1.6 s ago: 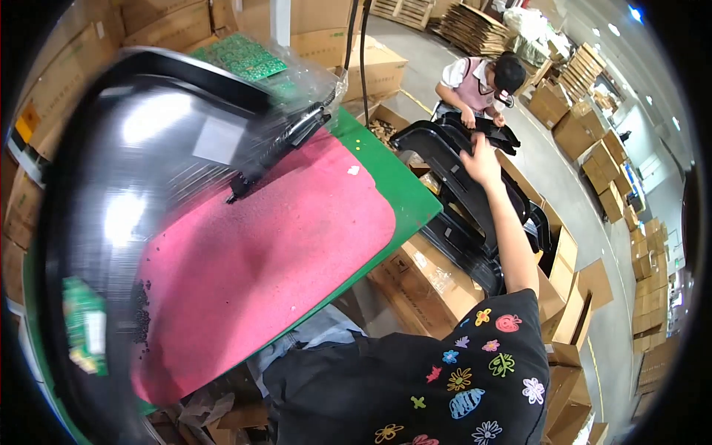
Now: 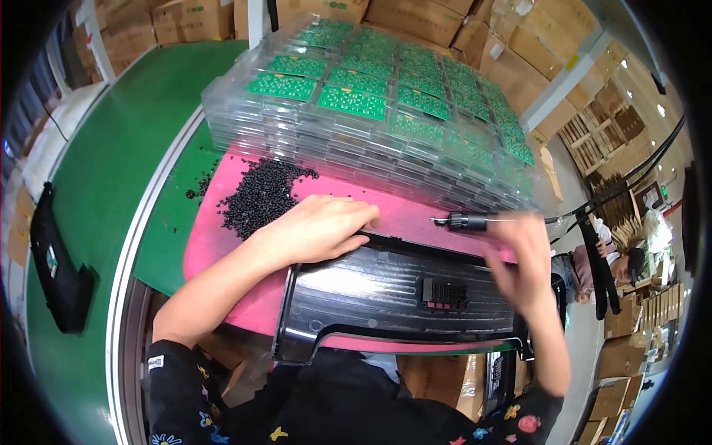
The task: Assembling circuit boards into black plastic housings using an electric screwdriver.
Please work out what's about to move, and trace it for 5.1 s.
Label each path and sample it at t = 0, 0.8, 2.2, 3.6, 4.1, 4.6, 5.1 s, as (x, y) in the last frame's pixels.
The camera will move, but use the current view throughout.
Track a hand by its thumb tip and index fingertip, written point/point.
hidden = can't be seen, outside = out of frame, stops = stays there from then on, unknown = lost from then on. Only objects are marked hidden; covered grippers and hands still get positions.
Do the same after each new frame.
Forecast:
green circuit board with white label: hidden (490, 164) (431, 294) (438, 294) stops
black electric screwdriver: (484, 224) (484, 224) (484, 224) (511, 199) (542, 288) (532, 292) (541, 272)
left hand: (362, 241)/(366, 223) (376, 235)/(391, 170) (397, 308)/(405, 272) (351, 195)/(353, 186) (431, 288)/(434, 274) (417, 283)/(426, 274) (406, 301)/(415, 297)
right hand: (486, 247)/(494, 227) (499, 200)/(537, 117) (455, 316)/(461, 281) (533, 192)/(528, 169) (607, 291)/(588, 262) (589, 297)/(569, 267) (568, 262)/(547, 245)

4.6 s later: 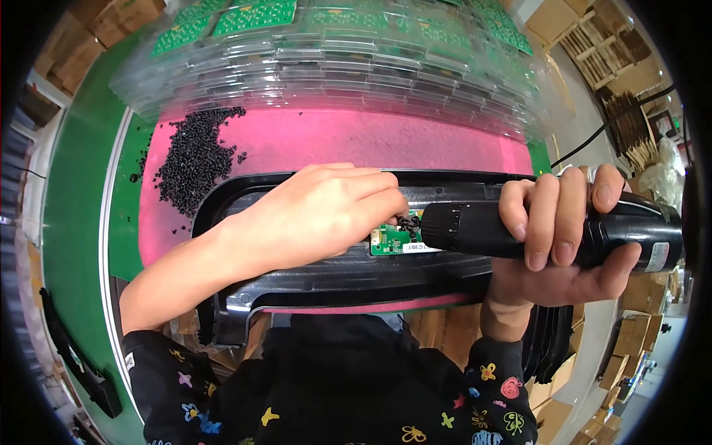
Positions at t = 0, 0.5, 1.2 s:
black electric screwdriver: (545, 231) (550, 194) (521, 186)
left hand: (378, 222)/(385, 208) (371, 247)/(380, 240) (345, 243)/(378, 234)
right hand: (639, 258)/(607, 197) (600, 184)/(564, 154) (574, 181)/(544, 150)

